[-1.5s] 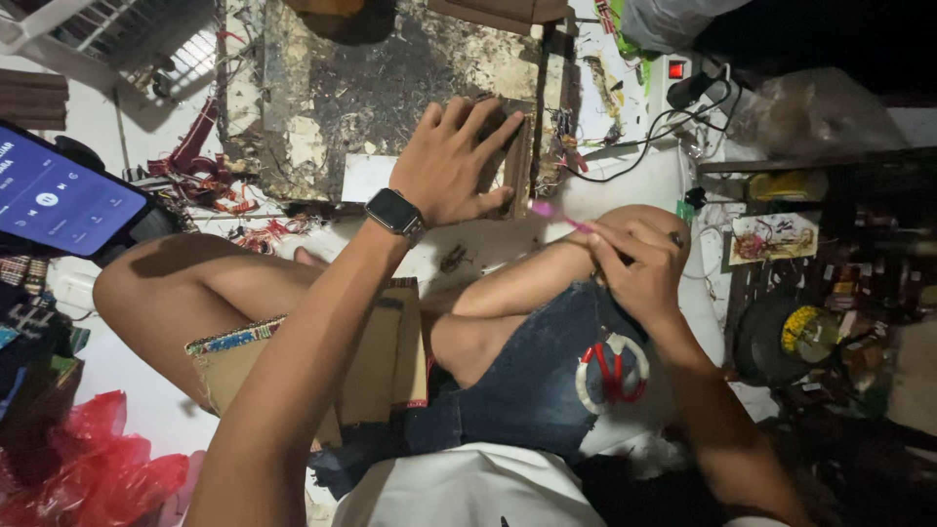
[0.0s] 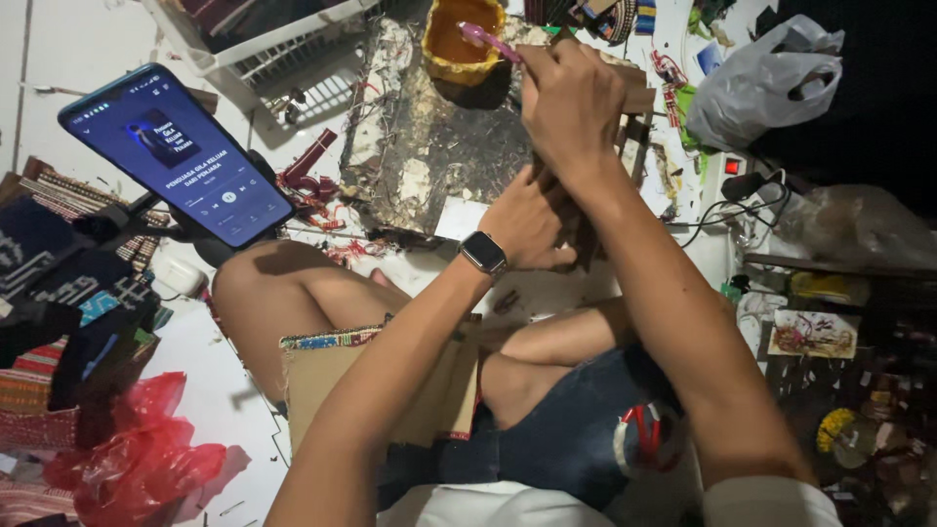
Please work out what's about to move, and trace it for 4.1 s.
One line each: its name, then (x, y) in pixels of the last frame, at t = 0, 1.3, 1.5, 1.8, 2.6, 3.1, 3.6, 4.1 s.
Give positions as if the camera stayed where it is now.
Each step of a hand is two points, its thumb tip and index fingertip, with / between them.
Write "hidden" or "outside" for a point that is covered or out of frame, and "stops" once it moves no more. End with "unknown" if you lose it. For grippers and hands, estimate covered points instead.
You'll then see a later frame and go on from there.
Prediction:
pink toothbrush: (507, 51) (676, 271) (656, 296) (641, 290) (639, 259) (644, 253) (638, 259) (633, 267)
left hand: (578, 253)/(559, 214) (581, 255)/(602, 189) stops
right hand: (527, 71)/(522, 51) (703, 284)/(694, 277) (681, 307)/(673, 301) (662, 297)/(659, 291) (663, 272)/(656, 262) (664, 268)/(660, 258) (657, 272)/(657, 268) (652, 283)/(654, 275)

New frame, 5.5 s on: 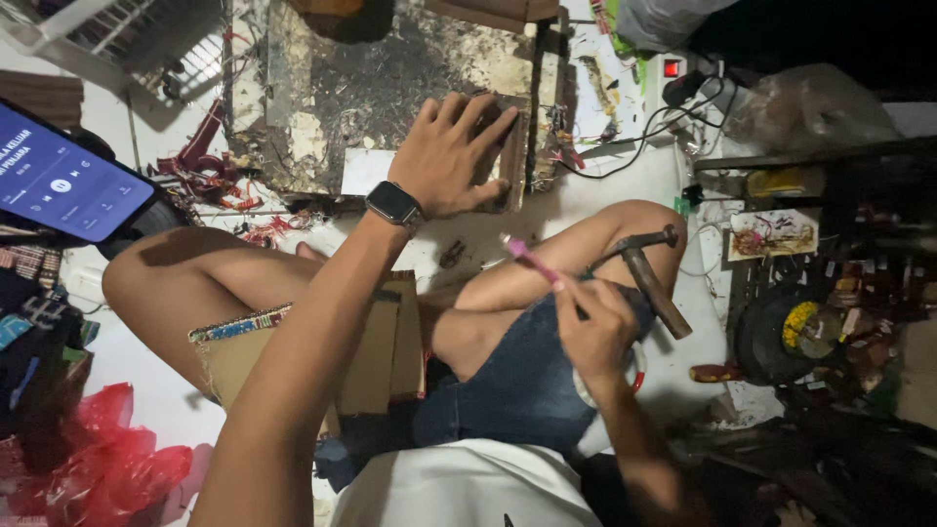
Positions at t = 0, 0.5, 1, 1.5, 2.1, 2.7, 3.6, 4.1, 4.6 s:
pink toothbrush: (543, 271) (543, 309) (554, 306) (557, 306) (610, 288) (459, 279) (425, 242) (437, 237) (459, 238)
brown strip: (512, 161) (500, 157) (498, 152) (496, 152) (509, 217) (371, 268) outside (40, 132) (29, 124)
left hand: (511, 183)/(514, 107) (507, 152)/(505, 115) (496, 128)/(501, 102) (517, 117)/(514, 109) (484, 183)/(449, 148) (320, 288)/(306, 271) outside outside outside
right hand: (560, 282)/(558, 272) (560, 332)/(556, 319) (575, 334)/(567, 317) (578, 335)/(568, 318) (570, 319)/(564, 317) (419, 307)/(424, 301) (412, 278)/(416, 266) (420, 272)/(422, 261) (441, 271)/(444, 257)

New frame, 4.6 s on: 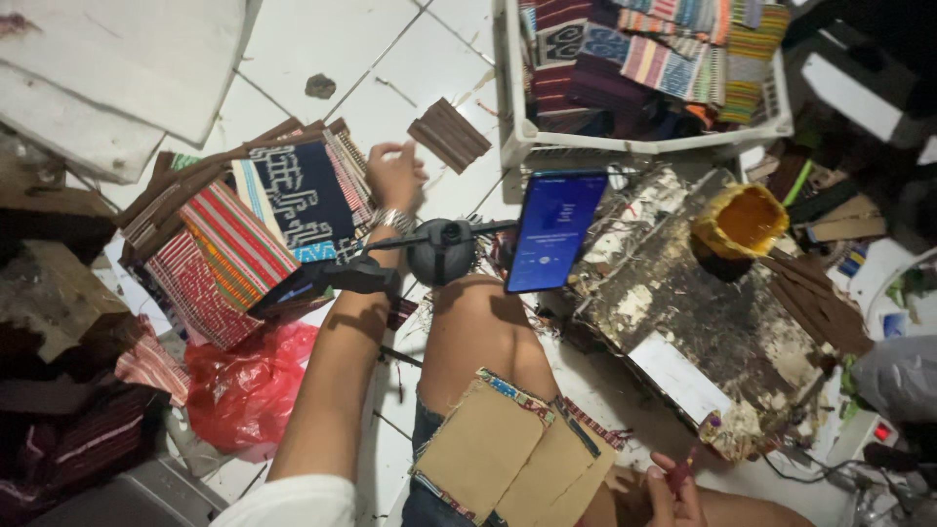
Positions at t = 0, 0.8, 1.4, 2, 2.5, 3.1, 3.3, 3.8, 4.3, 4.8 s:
pink toothbrush: (690, 458) (690, 507) (702, 514) (732, 493) (759, 475) (750, 464) (748, 463) (758, 479) (755, 477) (897, 468)
brown strip: hidden hidden (804, 270) (751, 452) (768, 444) (763, 424) (760, 423) (786, 437) stops
left hand: (413, 142)/(405, 149) (588, 411)/(572, 411) (792, 283)/(805, 278) (786, 479)/(766, 473) (824, 428)/(794, 413) (800, 404)/(782, 390) (794, 402)/(780, 390) (774, 440)/(806, 421) (767, 466)/(810, 423) (756, 469)/(809, 422)
right hand: (655, 470)/(656, 457) (666, 518)/(662, 503) outside/(673, 508) (713, 507)/(703, 488) (735, 469)/(723, 468) (727, 455)/(718, 463) (724, 454)/(716, 463) (730, 469)/(722, 484) (730, 476)/(723, 483) (876, 499)/(861, 469)

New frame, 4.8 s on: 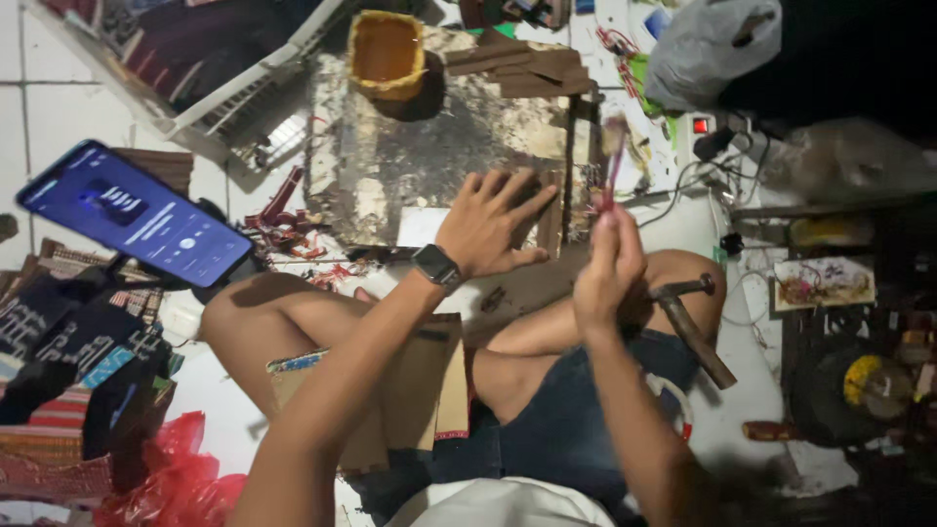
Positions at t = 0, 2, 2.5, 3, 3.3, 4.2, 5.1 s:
pink toothbrush: (611, 179) (771, 35) (619, 259) (602, 256) (603, 242) (524, 97) (440, 67)
left hand: (546, 259)/(554, 190) (544, 259)/(539, 193) (545, 260)/(544, 194) (545, 258)/(543, 194) (544, 255)/(544, 194) (543, 258)/(542, 190) (540, 256)/(532, 194)
right hand: (608, 217)/(595, 200) (805, 108)/(785, 83) (637, 266)/(630, 255) (621, 263)/(613, 251) (624, 251)/(618, 240) (552, 112)/(542, 97) (469, 58)/(462, 62)

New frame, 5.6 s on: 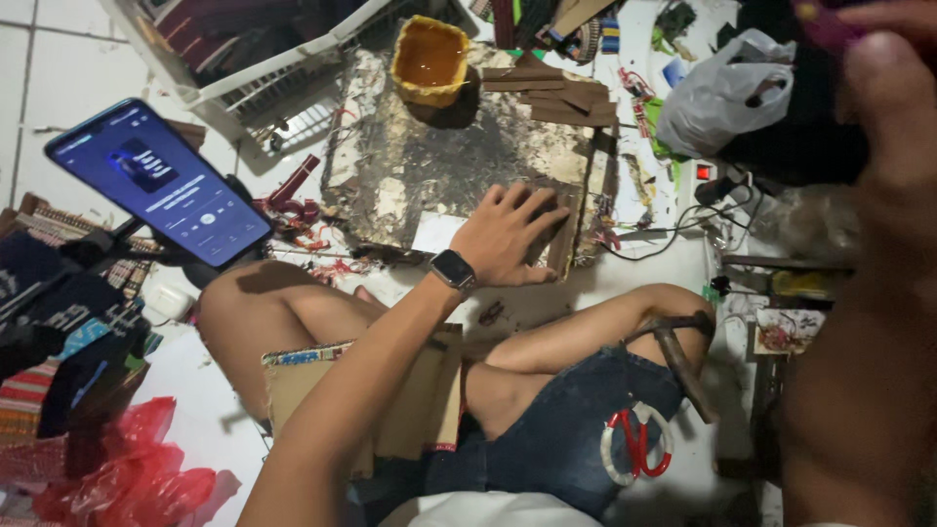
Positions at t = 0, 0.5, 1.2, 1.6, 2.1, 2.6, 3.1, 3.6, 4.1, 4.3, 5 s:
pink toothbrush: (834, 29) (751, 214) (629, 274) (623, 275) (622, 272) (616, 255) (617, 235) (621, 213) (620, 214) (619, 241) (614, 282)
right hand: (875, 44)/(842, 27) (783, 228)/(772, 221) (649, 282)/(642, 277) (647, 283)/(639, 279) (647, 279)/(637, 276) (637, 266)/(631, 259) (635, 243)/(629, 236) (637, 225)/(633, 214) (637, 229)/(630, 218) (637, 254)/(632, 242) (627, 293)/(622, 279)

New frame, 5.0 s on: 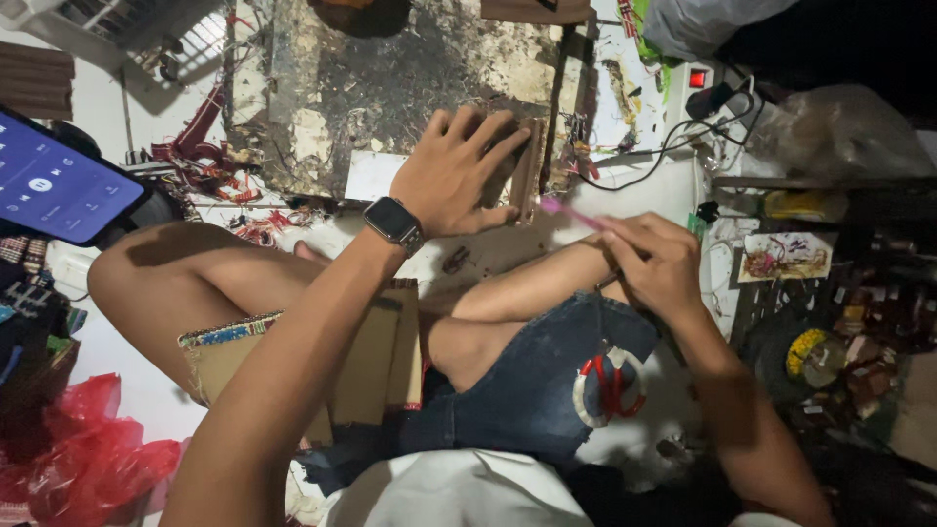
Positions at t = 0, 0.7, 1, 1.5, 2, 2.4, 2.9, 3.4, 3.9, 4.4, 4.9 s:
pink toothbrush: (587, 220) (585, 234) (578, 239) (589, 142) (583, 206) (558, 283) (547, 360) (614, 331) (522, 280) (386, 302) (432, 260)
brown strip: (527, 171) (526, 173) (526, 171) (527, 171) (526, 172) (525, 175) (517, 164) (547, 199) (410, 266) outside outside
left hand: (514, 213)/(519, 138) (512, 213)/(521, 136) (511, 214)/(522, 137) (510, 212)/(522, 135) (512, 212)/(520, 136) (518, 203)/(521, 136) (518, 156)/(519, 114) (538, 163)/(533, 155) (338, 277)/(312, 237) outside outside
right hand: (602, 231)/(596, 217) (602, 248)/(595, 236) (598, 249)/(590, 237) (610, 163)/(604, 146) (601, 222)/(595, 209) (580, 296)/(573, 286) (564, 380)/(553, 362) (591, 356)/(592, 321) (473, 300)/(470, 290) (367, 333)/(364, 320) (417, 293)/(418, 286)

